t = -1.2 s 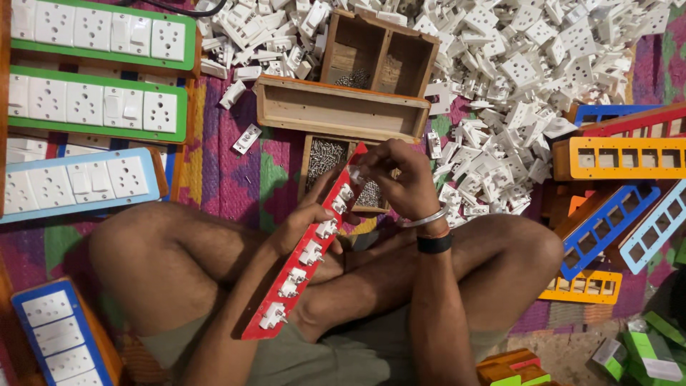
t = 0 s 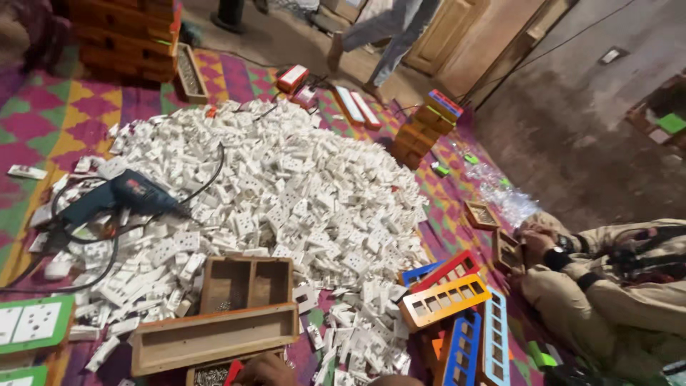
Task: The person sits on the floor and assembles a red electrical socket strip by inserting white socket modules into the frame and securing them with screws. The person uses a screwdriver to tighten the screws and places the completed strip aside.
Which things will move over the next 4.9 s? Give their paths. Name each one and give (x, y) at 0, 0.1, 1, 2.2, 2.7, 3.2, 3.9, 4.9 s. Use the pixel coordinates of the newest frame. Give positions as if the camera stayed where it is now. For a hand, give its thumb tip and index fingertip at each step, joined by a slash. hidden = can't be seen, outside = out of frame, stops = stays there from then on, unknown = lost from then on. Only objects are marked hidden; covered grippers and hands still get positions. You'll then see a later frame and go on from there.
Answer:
red socket strip panel with white modules: (234, 373) (236, 376) (237, 377) outside (221, 320) (230, 315) (227, 320) outside
long wooden socket strip base box: (214, 338) (214, 338) (214, 338) (214, 338) (214, 338) (214, 338) (227, 339) outside
left hand: (236, 365)/(251, 353) (239, 365)/(252, 355) (243, 367)/(249, 362) outside/(234, 353) (241, 344)/(247, 286) (246, 343)/(261, 286) (230, 353)/(251, 285) outside
right hand: (234, 374)/(244, 372) (233, 370)/(244, 368) (238, 368)/(247, 373) (302, 326)/(300, 346) (346, 310)/(343, 313) (302, 322)/(311, 318) (289, 330)/(313, 305) (274, 325)/(279, 310)

